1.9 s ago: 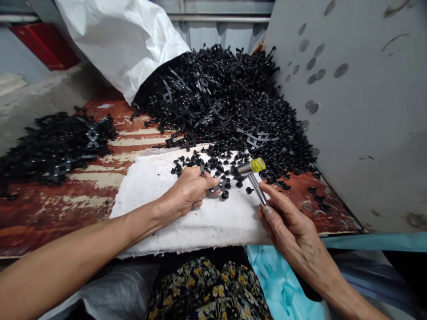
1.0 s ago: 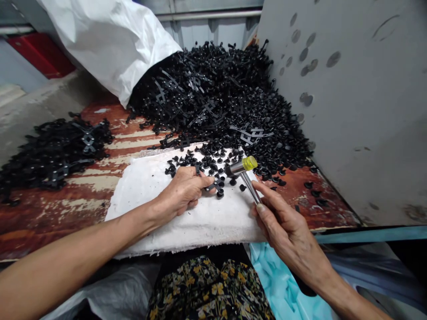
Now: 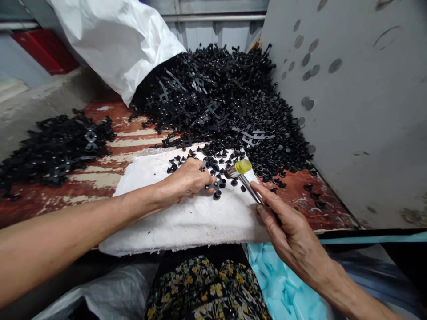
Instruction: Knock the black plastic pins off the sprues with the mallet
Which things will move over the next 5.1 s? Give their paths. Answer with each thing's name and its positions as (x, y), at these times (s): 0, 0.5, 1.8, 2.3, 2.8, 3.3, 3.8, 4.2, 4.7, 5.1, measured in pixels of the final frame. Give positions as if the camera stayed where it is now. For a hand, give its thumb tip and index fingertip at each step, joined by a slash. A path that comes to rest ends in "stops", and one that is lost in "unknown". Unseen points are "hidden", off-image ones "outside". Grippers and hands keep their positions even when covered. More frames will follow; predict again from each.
yellow-tipped mallet: (256, 196) (267, 192) (258, 191) (263, 194) (272, 196) (270, 200) (272, 200) stops
black plastic sprue with pins: (209, 180) (209, 180) (208, 181) (196, 187) (215, 189) (215, 188) (220, 189) (222, 191) stops
left hand: (215, 179)/(210, 178) (215, 181)/(210, 180) (213, 181)/(208, 179) (202, 175)/(196, 181) (220, 182)/(217, 188) (221, 180)/(220, 185) (226, 181)/(221, 190) (230, 183)/(223, 192) stops
right hand: (260, 208)/(248, 181) (273, 211)/(266, 176) (267, 215)/(249, 181) (271, 208)/(257, 182) (274, 205)/(264, 181) (273, 206)/(263, 183) unknown

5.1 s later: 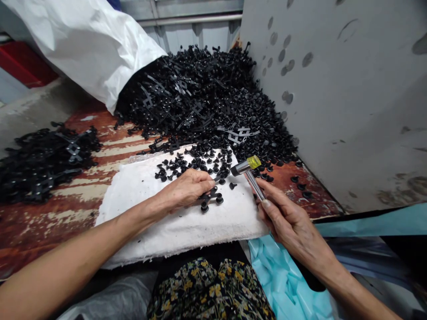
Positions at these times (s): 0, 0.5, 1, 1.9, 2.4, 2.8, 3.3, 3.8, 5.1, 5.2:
yellow-tipped mallet: (260, 195) (260, 195) (270, 184) (259, 191) (251, 197) (261, 199) (253, 209) (264, 205) (266, 208) (266, 209)
black plastic sprue with pins: (208, 194) (208, 193) (209, 196) (208, 195) (209, 211) (217, 203) (218, 204) (193, 204) (217, 202) (217, 202)
left hand: (215, 184)/(210, 194) (215, 184)/(210, 194) (212, 186)/(208, 195) (216, 187)/(208, 196) (230, 203)/(216, 211) (213, 187)/(206, 193) (228, 198)/(215, 209) (206, 201)/(196, 210) (227, 194)/(217, 207) (227, 194)/(217, 207)
right hand: (263, 200)/(251, 178) (263, 201)/(251, 179) (269, 200)/(256, 162) (260, 199)/(246, 173) (239, 193)/(240, 196) (239, 199)/(247, 198) (229, 215)/(238, 215) (263, 214)/(253, 196) (265, 212)/(255, 200) (264, 210)/(255, 200)

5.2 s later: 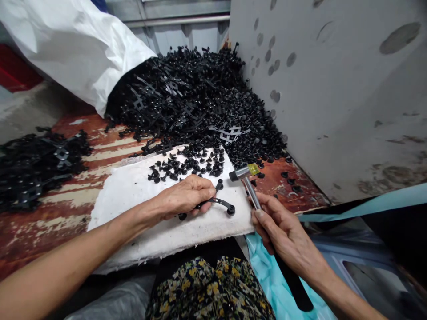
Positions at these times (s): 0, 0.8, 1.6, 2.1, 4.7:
yellow-tipped mallet: (257, 204) (256, 204) (267, 188) (253, 188) hidden
left hand: (219, 192)/(209, 205) (215, 192)/(201, 203) (213, 193)/(198, 199) (213, 194)/(197, 201) (128, 179)/(134, 171)
right hand: (254, 206)/(246, 197) (254, 209)/(245, 193) (269, 203)/(258, 166) (260, 206)/(242, 176) unknown

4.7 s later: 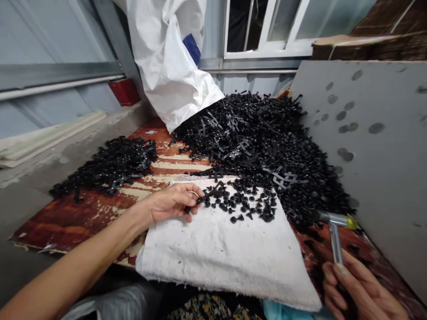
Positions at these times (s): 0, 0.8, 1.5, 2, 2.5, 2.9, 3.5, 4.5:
yellow-tipped mallet: hidden (272, 255) (285, 247) (285, 247) (284, 245) (274, 241) stops
black plastic sprue with pins: (194, 203) (240, 271) (217, 230) (216, 229) stops
left hand: (200, 201)/(200, 192) (256, 279)/(238, 266) (233, 221)/(222, 222) (232, 218)/(224, 223) (231, 219)/(225, 225) (228, 219)/(224, 223) stops

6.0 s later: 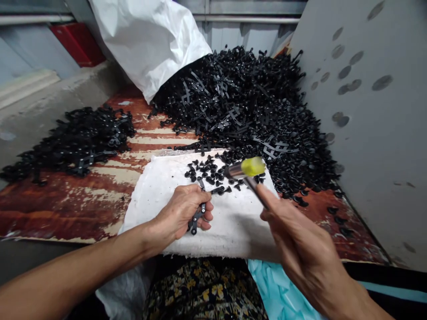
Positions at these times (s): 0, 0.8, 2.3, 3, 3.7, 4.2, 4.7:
yellow-tipped mallet: (261, 196) (257, 196) (274, 218) (272, 218) (262, 215) (281, 216) (270, 214)
black plastic sprue with pins: (201, 205) (199, 202) (225, 222) (225, 222) (224, 222) (235, 224) (229, 224)
left hand: (213, 196)/(208, 200) (209, 194)/(205, 200) (242, 219)/(221, 228) (242, 221)/(217, 227) (242, 218)/(219, 229) (254, 223)/(225, 231) (243, 217)/(226, 231)
right hand: (269, 222)/(253, 185) (267, 214)/(244, 184) (278, 230)/(266, 204) (278, 234)/(262, 204) (279, 241)/(258, 207) (295, 244)/(271, 206) (288, 241)/(265, 204)

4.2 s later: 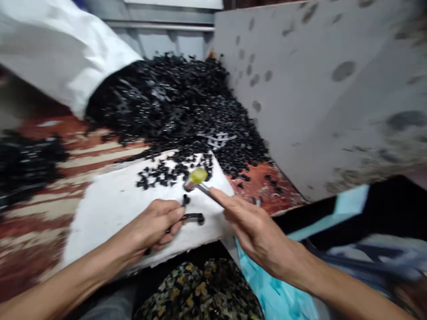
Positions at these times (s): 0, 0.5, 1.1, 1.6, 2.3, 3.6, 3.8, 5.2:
yellow-tipped mallet: (213, 196) (203, 197) (207, 195) (193, 203) (211, 202) (212, 189) (209, 188) (206, 192)
black plastic sprue with pins: (179, 218) (174, 220) (173, 221) (174, 220) (200, 228) (150, 221) (148, 225) (146, 218)
left hand: (194, 210)/(173, 227) (187, 209)/(172, 227) (183, 213)/(170, 228) (182, 214)/(172, 226) unknown
right hand: (226, 214)/(203, 190) (221, 214)/(196, 190) (224, 214)/(200, 186) (223, 219)/(194, 194) (201, 209)/(205, 211) (216, 195)/(203, 181) (216, 197)/(199, 182) (206, 200)/(198, 184)

